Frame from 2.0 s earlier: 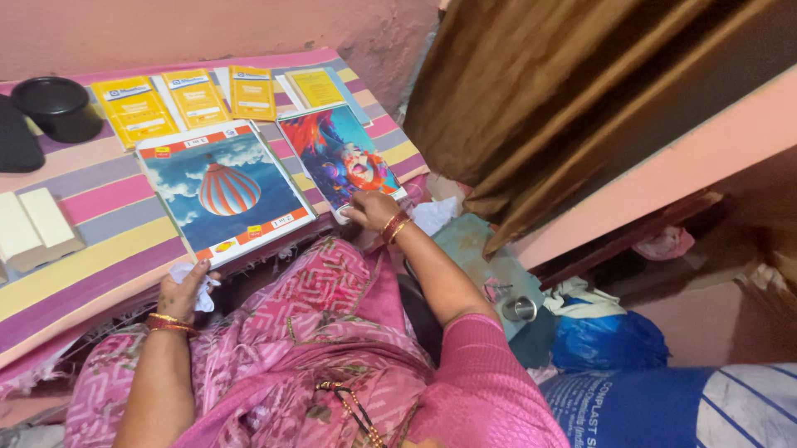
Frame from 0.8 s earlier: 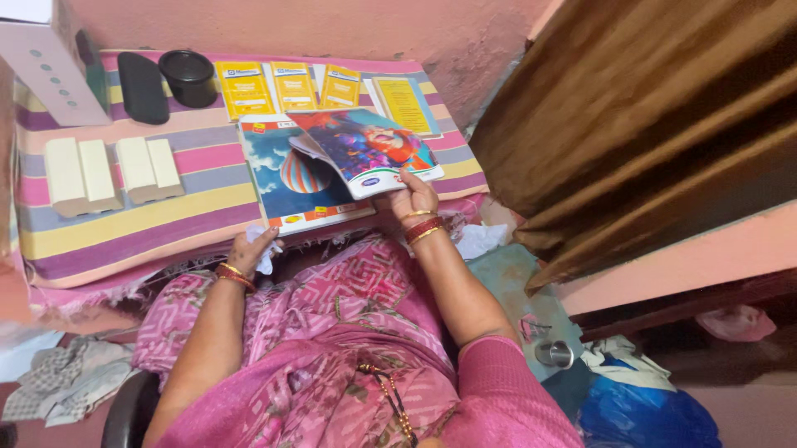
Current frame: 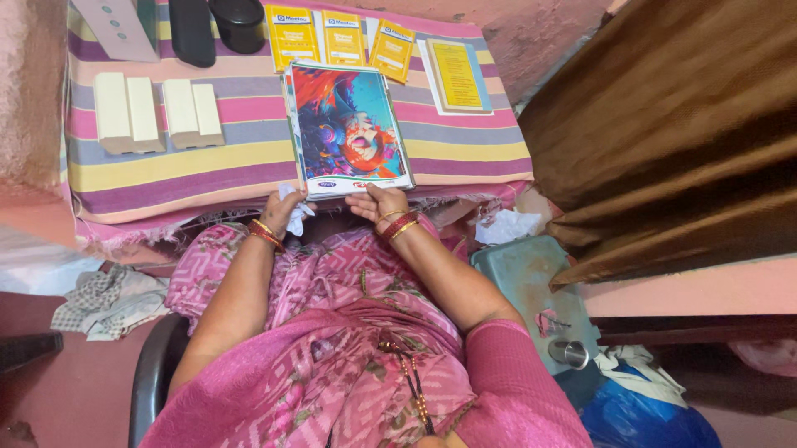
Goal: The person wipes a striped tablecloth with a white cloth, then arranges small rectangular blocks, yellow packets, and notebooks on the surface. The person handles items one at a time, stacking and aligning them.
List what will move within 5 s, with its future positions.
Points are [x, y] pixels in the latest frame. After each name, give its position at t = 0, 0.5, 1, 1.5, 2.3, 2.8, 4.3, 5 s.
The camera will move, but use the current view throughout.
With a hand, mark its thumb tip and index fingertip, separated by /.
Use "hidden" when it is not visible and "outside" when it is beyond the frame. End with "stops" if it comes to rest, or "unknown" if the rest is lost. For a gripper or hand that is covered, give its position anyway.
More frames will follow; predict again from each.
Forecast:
yellow and blue book: [458, 75] [458, 75] [458, 75] [466, 61] [472, 108] [466, 151] [329, 142] [327, 146]
white marbled card: [430, 78] [430, 78] [430, 78] [430, 78] [463, 91] [462, 123] stops
left hand: [303, 190]/[308, 193] [299, 191]/[305, 194] [303, 197]/[306, 203] [300, 204]/[306, 212] [297, 202]/[301, 210] [299, 194]/[300, 198] [297, 195]/[302, 199] [290, 198]/[292, 203]
right hand: [371, 184]/[363, 187] [366, 186]/[361, 194] [389, 168]/[396, 182] [441, 91]/[479, 81] [447, 138]/[486, 123] [475, 169]/[495, 175] [355, 175]/[371, 170] [440, 167]/[471, 159]

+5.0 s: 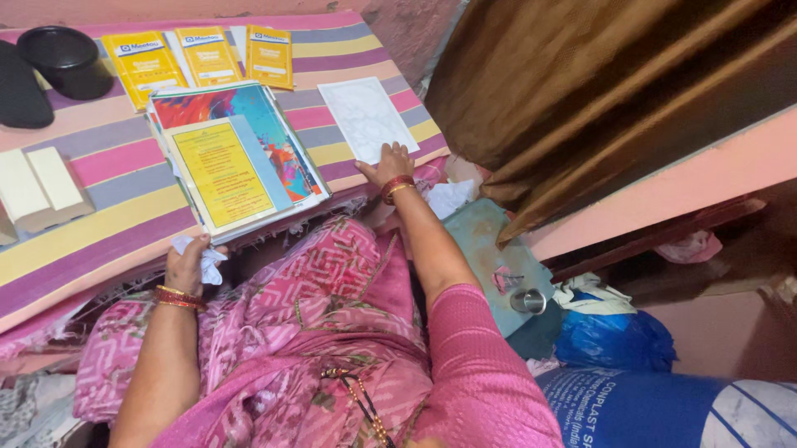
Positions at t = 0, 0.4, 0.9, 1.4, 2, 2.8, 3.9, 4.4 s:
white marbled card: [367, 119] [379, 117] [377, 132] [373, 121] [226, 163] [224, 169] stops
white wiping cloth: [205, 260] [202, 260] [200, 255] [202, 257] [198, 259] [200, 259] [213, 261] [229, 249]
left hand: [203, 236]/[208, 241] [202, 238]/[207, 238] [199, 231]/[203, 231] [202, 234]/[207, 238] [199, 235]/[206, 238] [199, 235]/[207, 238] [187, 251]/[219, 237] [165, 263]/[207, 246]
right hand: [356, 165]/[386, 149] [360, 153]/[382, 149] [392, 156]/[405, 157] [394, 145]/[401, 149] [263, 194]/[267, 186] [264, 214]/[276, 222] [250, 257]/[257, 250] [267, 242]/[274, 235]

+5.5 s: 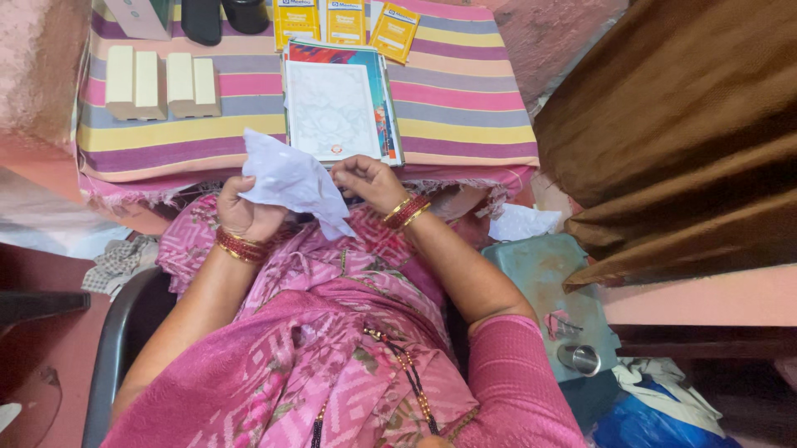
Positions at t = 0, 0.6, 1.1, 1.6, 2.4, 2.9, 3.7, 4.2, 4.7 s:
white wiping cloth: [294, 180] [330, 197] [301, 187] [347, 172] [550, 112] [498, 54] [442, 32] [381, 49] [422, 13]
left hand: [248, 180]/[277, 147] [299, 183]/[310, 169] [308, 200]/[311, 175] [260, 131]/[258, 127] [271, 146]/[271, 145] [277, 146]/[278, 144] [283, 149]/[288, 143] [279, 155]/[284, 149] [282, 155]/[286, 150]
right hand: [340, 176]/[334, 171] [343, 177]/[345, 169] [332, 199]/[324, 168] [371, 175]/[369, 168] [537, 121]/[540, 111] [477, 70]/[489, 64] [417, 55]/[413, 42] [420, 60]/[411, 51] [448, 38]/[444, 27]

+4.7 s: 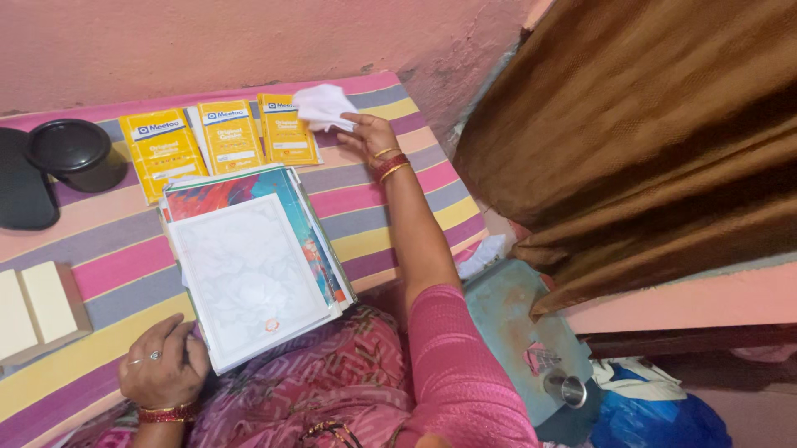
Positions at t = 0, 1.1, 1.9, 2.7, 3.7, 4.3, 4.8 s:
white wiping cloth: [324, 106] [347, 111] [377, 181] [461, 224] [376, 208] [415, 130] [473, 143]
left hand: [186, 334]/[190, 327] [189, 338]/[194, 328] [182, 340]/[183, 328] [172, 347]/[174, 337] [172, 352]/[177, 344] [181, 353]/[185, 338] [183, 350]/[189, 334]
right hand: [358, 126]/[351, 115] [387, 126]/[369, 128] [403, 178]/[393, 182] [466, 212]/[472, 223] [408, 218]/[391, 220] [413, 142]/[405, 139] [455, 108]/[462, 125]

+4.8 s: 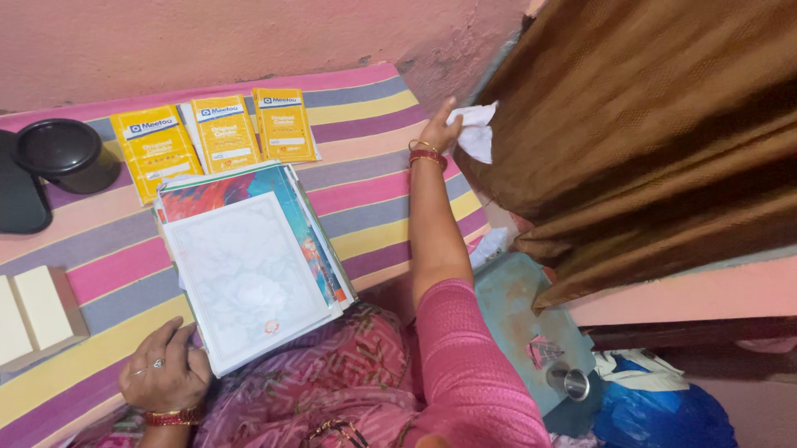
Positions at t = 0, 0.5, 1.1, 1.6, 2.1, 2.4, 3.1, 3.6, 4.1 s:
white marbled card: [243, 276] [243, 276] [243, 276] [243, 276] [243, 276] [243, 276] [243, 276] [243, 276] [242, 248]
white wiping cloth: [474, 129] [400, 85] [380, 151] [337, 201] [517, 263] [370, 238] [289, 254] [168, 373] [195, 360]
left hand: [186, 343]/[190, 327] [187, 346]/[192, 328] [187, 339]/[190, 324] [180, 333]/[182, 323] [180, 330]/[182, 320] [184, 332]/[185, 319] [166, 338]/[158, 316] [183, 360]/[175, 359] [202, 360]/[200, 347]
right hand: [455, 93]/[463, 111] [408, 77]/[406, 87] [419, 149]/[402, 147] [395, 214]/[376, 215] [506, 226]/[489, 232] [402, 229]/[393, 237] [295, 353]/[297, 307] [295, 315]/[295, 299] [306, 269]/[314, 251]

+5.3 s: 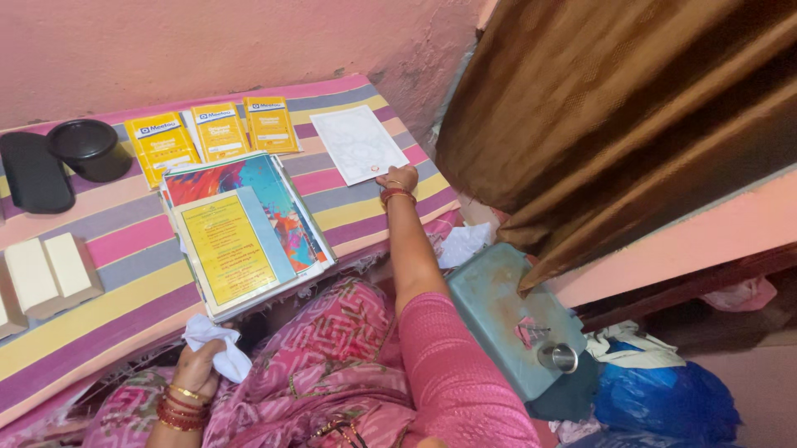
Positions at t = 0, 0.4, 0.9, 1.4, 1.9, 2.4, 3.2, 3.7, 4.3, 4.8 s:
yellow and blue book: [233, 245] [233, 245] [233, 245] [233, 245] [233, 245] [245, 241] [303, 218] [360, 146] [361, 125] [358, 125]
white marbled card: [360, 143] [360, 136] [335, 134] stops
white wiping cloth: [217, 343] [218, 348] [221, 346] [208, 335] [182, 343] [207, 353] [247, 355] [250, 356] [254, 361] [252, 364]
left hand: [224, 345]/[227, 325] [223, 348]/[226, 329] [225, 345]/[228, 327] [219, 317]/[212, 312] [195, 331]/[193, 294] [224, 352]/[226, 295] [264, 360]/[281, 323] [268, 357]/[285, 327] [271, 362]/[286, 333] [269, 364]/[285, 336]
right hand: [390, 166]/[393, 168] [388, 160]/[392, 168] [387, 169]/[400, 164] [369, 205]/[372, 204] [284, 260]/[287, 249] [296, 253]/[316, 255] [348, 217]/[346, 209] [401, 151]/[399, 148] [390, 134]/[396, 136] [385, 142]/[409, 141]

